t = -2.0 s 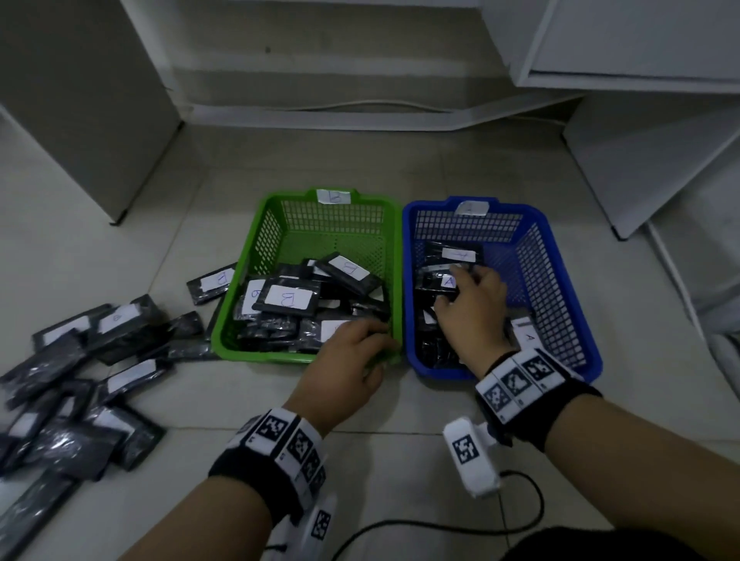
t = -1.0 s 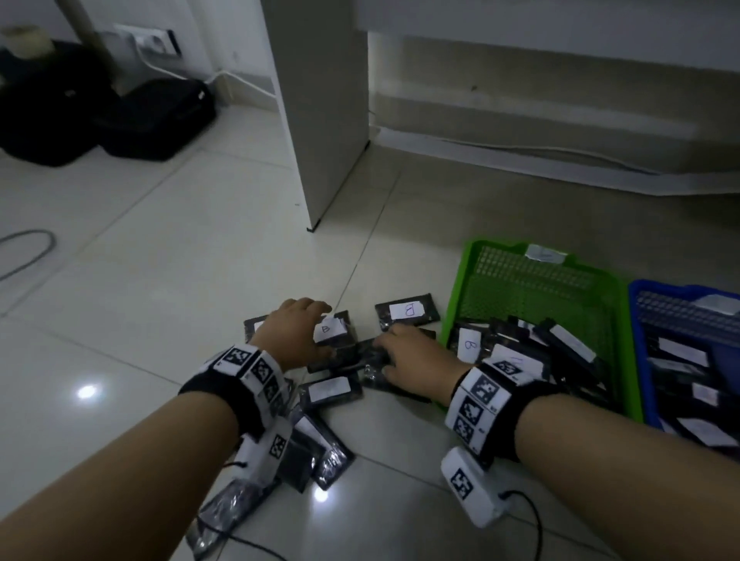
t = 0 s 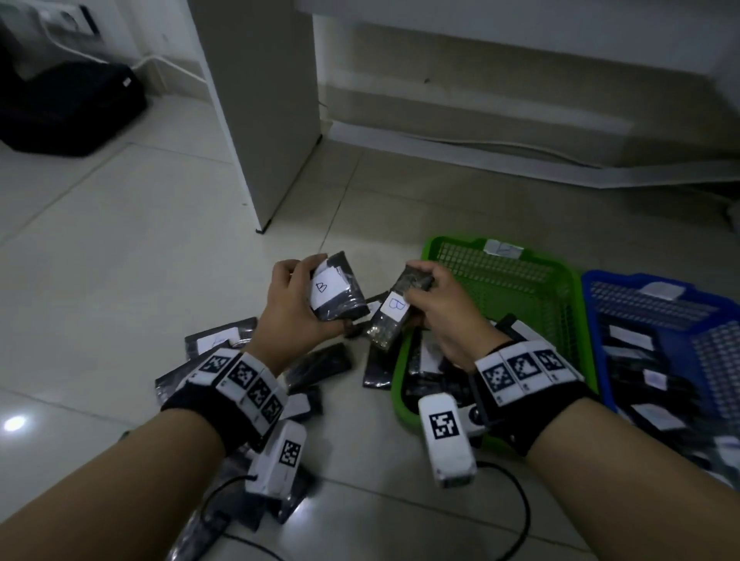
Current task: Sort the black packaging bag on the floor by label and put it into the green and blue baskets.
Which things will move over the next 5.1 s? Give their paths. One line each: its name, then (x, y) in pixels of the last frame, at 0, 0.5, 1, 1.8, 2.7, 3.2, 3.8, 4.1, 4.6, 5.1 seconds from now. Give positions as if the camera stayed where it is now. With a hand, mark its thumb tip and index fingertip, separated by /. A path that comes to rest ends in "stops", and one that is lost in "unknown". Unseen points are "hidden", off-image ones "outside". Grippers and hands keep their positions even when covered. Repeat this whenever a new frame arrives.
black bag labelled B: (334, 287) (479, 274) (472, 287) (470, 279) stops
narrow black bag labelled B: (395, 308) (528, 308) (522, 308) (488, 295) (488, 295) hidden hidden hidden hidden hidden
black bag labelled B: (320, 365) (320, 365) (320, 365) (320, 365) (273, 336) (387, 275) (450, 281) (457, 277) stops
black bag with white label: (298, 404) (298, 404) (298, 404) (298, 404) (304, 371) (439, 280) (487, 301) stops
wide black bag labelled A: (248, 493) (248, 493) (248, 493) (248, 493) (248, 493) hidden hidden hidden (234, 482) (238, 452)
wide black bag labelled B: (296, 490) (296, 490) (296, 490) (296, 490) (296, 490) (296, 490) (296, 490) (296, 490) (296, 490) (266, 475)
left hand: (354, 326)/(329, 258) (490, 307)/(473, 248) (463, 306)/(467, 285) (339, 354)/(339, 331) (260, 356)/(272, 330) (378, 293)/(367, 275) (429, 319)/(439, 311) (392, 323)/(402, 320) (227, 507)/(219, 446) (223, 479)/(221, 444)
right hand: (406, 298)/(409, 269) (561, 290)/(572, 278) (558, 311)/(576, 302) (440, 301)/(422, 294) (314, 378)/(307, 369) (455, 285)/(461, 269) (507, 318)/(503, 311) (472, 320)/(452, 312) (261, 488)/(271, 435) (260, 525)/(275, 433)

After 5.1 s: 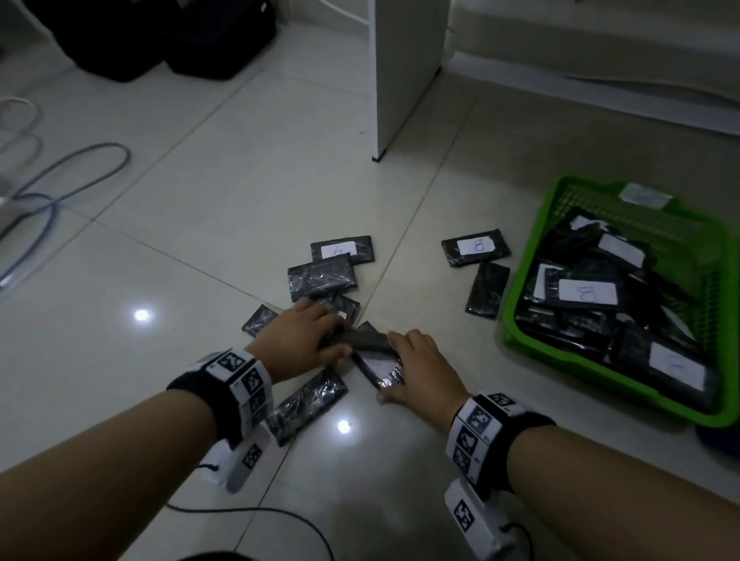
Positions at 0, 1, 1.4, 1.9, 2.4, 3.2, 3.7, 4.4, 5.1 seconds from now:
wide black bag labelled A: (358, 339) (538, 234) (648, 238) outside outside stops
wide black bag labelled B: (379, 362) (621, 248) (620, 252) stops
black bag labelled A: hidden hidden hidden hidden hidden hidden (307, 322) (322, 318) (499, 240)
long black bag labelled A: (306, 406) (306, 406) (306, 406) (306, 406) (306, 406) (306, 406) (306, 406) (339, 381) (565, 258)
left hand: (352, 354)/(345, 331) (541, 254)/(535, 230) (653, 251)/(653, 223) outside outside (400, 277)/(406, 260) (321, 340)/(311, 293) (322, 298)/(314, 303) (493, 242)/(505, 218)
right hand: (374, 397)/(388, 333) (647, 263)/(650, 243) outside/(731, 266) outside outside (489, 296)/(475, 263) (358, 356)/(353, 321) (358, 387)/(360, 362) (582, 269)/(587, 239)

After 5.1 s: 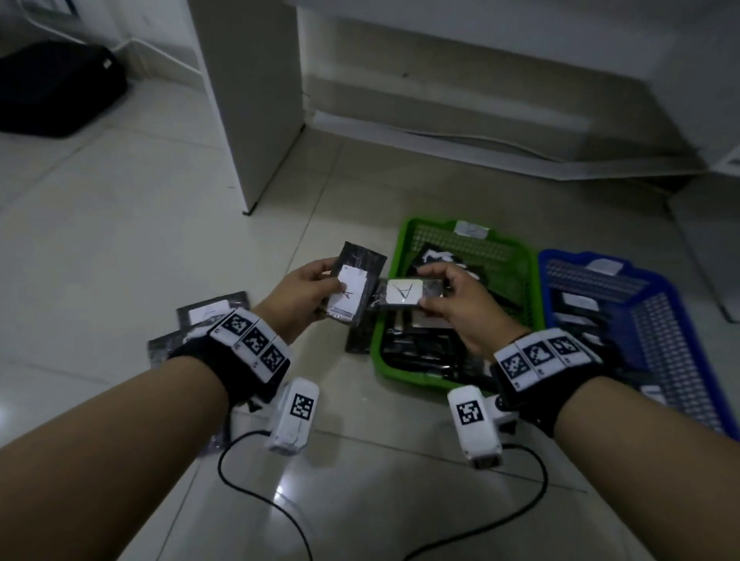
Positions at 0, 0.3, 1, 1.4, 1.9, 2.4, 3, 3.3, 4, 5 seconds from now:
black bag labelled A: (351, 285) (424, 243) (508, 297) (586, 327) (652, 319) (655, 340) (607, 322) stops
long black bag labelled A: (407, 293) (471, 273) (543, 318) (653, 336) (660, 343) (674, 334) (649, 331) stops
black bag labelled B: (212, 412) (212, 412) (212, 412) (212, 412) (212, 412) (212, 412) (212, 412) (212, 412) (216, 404) (164, 313)
glossy black bag labelled A: (170, 345) (170, 345) (170, 345) (170, 345) (170, 345) (170, 345) (170, 345) (170, 345) (170, 345) (232, 338)
left hand: (344, 288)/(353, 265) (417, 238)/(421, 224) (491, 299)/(491, 280) (572, 326)/(569, 314) (635, 323)/(628, 310) (643, 349)/(641, 332) (583, 349)/(591, 325) (459, 302)/(454, 287) (234, 429)/(216, 379) (161, 335)/(161, 314)
right hand: (421, 301)/(419, 275) (490, 279)/(481, 256) (573, 307)/(567, 296) (680, 350)/(690, 342) (661, 362)/(654, 349) (673, 355)/(686, 350) (644, 341)/(631, 326) (537, 321)/(532, 287) (268, 394)/(258, 353) (247, 341)/(250, 340)

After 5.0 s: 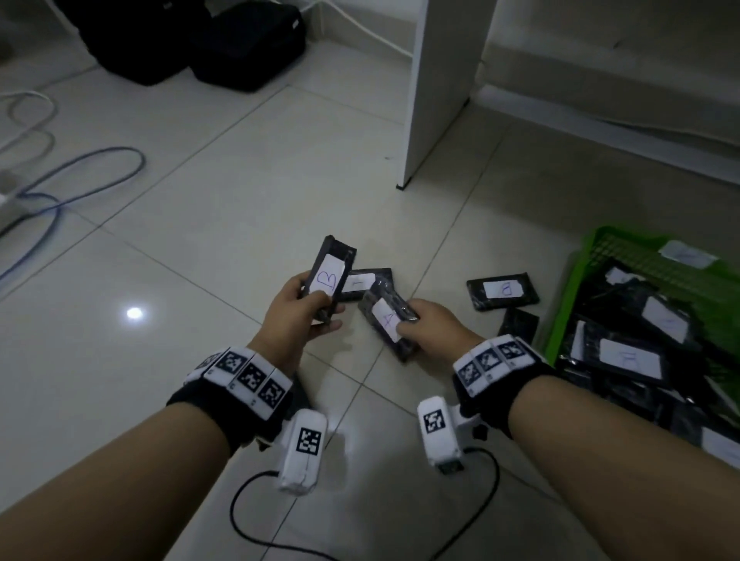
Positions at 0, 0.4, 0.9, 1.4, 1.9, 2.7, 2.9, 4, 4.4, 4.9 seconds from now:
black bag labelled B: (330, 278) (492, 256) (717, 317) outside (738, 366) stops
glossy black bag labelled A: (388, 318) (536, 288) outside outside outside outside stops
black bag labelled A: (296, 388) (296, 388) (296, 388) (296, 388) (296, 388) (296, 388) (303, 379) (342, 328) (501, 256) outside
black bag labelled A: (364, 282) (364, 282) (364, 282) (364, 282) (364, 282) (364, 282) (364, 282) (392, 318) (548, 264) outside
left hand: (330, 300)/(331, 279) (477, 279)/(483, 257) (707, 314)/(703, 290) outside outside (335, 359)/(334, 328) (329, 390)/(317, 342) (342, 318)/(357, 310) (504, 243)/(510, 235) outside
right hand: (400, 325)/(400, 323) (570, 295)/(558, 290) outside outside outside (449, 368)/(434, 331) (394, 374)/(385, 342) (397, 326)/(405, 307) (574, 273)/(581, 269) outside

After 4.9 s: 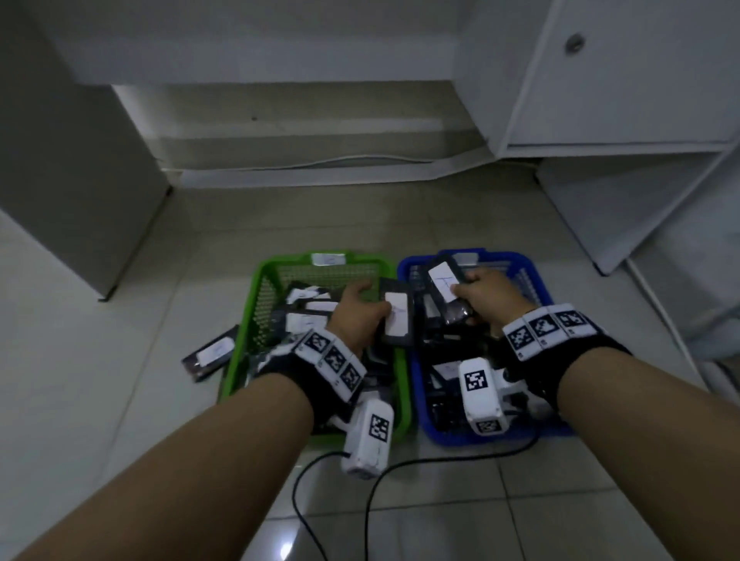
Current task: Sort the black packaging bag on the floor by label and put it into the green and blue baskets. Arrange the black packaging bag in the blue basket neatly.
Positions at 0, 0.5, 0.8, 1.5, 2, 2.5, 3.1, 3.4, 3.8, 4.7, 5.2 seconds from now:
black bag labelled A: (397, 312) (446, 328) stops
black bag labelled A: (446, 285) (461, 294) (457, 295) (450, 294) stops
black bag labelled B: (213, 353) (213, 353) (213, 353) (213, 353) (224, 350) (176, 341) (184, 281) (240, 279) (283, 278) hidden hidden
black bag labelled B: (221, 387) (221, 387) (221, 387) (221, 387) (221, 387) (227, 414) (233, 313) (296, 288) (355, 292) (357, 313) hidden
left hand: (392, 308)/(381, 290) (443, 330)/(437, 313) (433, 324)/(430, 318) (195, 344)/(203, 335) (208, 386)/(211, 343) (168, 373)/(160, 333) (173, 302)/(166, 275) (228, 300)/(218, 271) (274, 296)/(259, 273) (321, 288)/(325, 288) (417, 271)/(421, 274)
right hand: (452, 292)/(448, 291) (477, 317)/(466, 309) (481, 304)/(469, 294) (265, 349)/(254, 313) (227, 366)/(231, 346) (217, 386)/(223, 356) (236, 319)/(228, 308) (293, 313)/(293, 302) (357, 295)/(367, 278) (362, 297)/(361, 298) (475, 298)/(472, 295)

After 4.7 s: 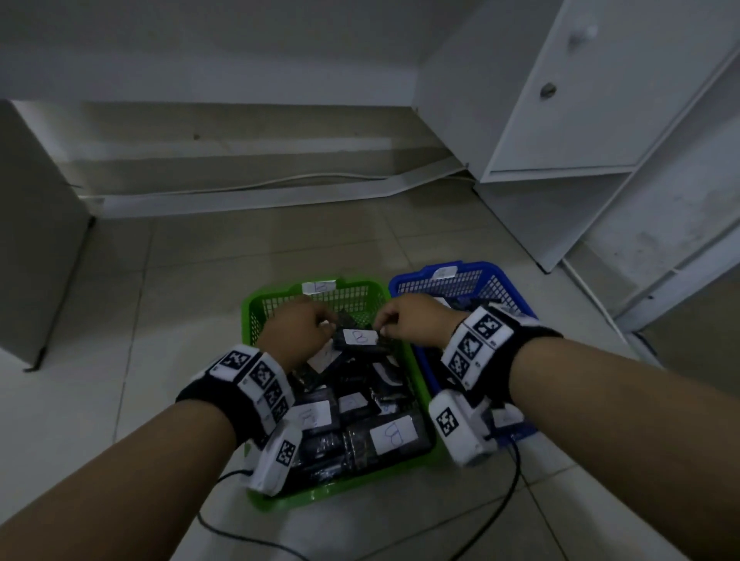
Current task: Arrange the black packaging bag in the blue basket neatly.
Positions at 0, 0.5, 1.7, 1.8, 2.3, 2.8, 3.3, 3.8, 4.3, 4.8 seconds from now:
black bag labelled A: (445, 338) (445, 338) (479, 305) (467, 304) (446, 304) (433, 307) (451, 296) (439, 296) (443, 294) (432, 297)
black bag labelled B: (361, 339) hidden (333, 344) (333, 344) (333, 344) (333, 344) (333, 344) hidden hidden hidden
left hand: (336, 321)/(336, 320) (432, 294)/(432, 296) (443, 320)/(439, 313) (439, 330)/(431, 314) (426, 336)/(422, 328) (420, 335)/(404, 298) (419, 333)/(404, 301) (422, 317)/(416, 288) (419, 322)/(420, 291) (422, 323)/(428, 301)
right hand: (383, 326)/(377, 326) (484, 312)/(477, 309) (482, 311)/(473, 310) (471, 309)/(464, 310) (450, 307)/(446, 307) (432, 312)/(432, 317) (451, 299)/(449, 299) (446, 299)/(437, 281) (448, 314)/(447, 285) (441, 325)/(442, 290)

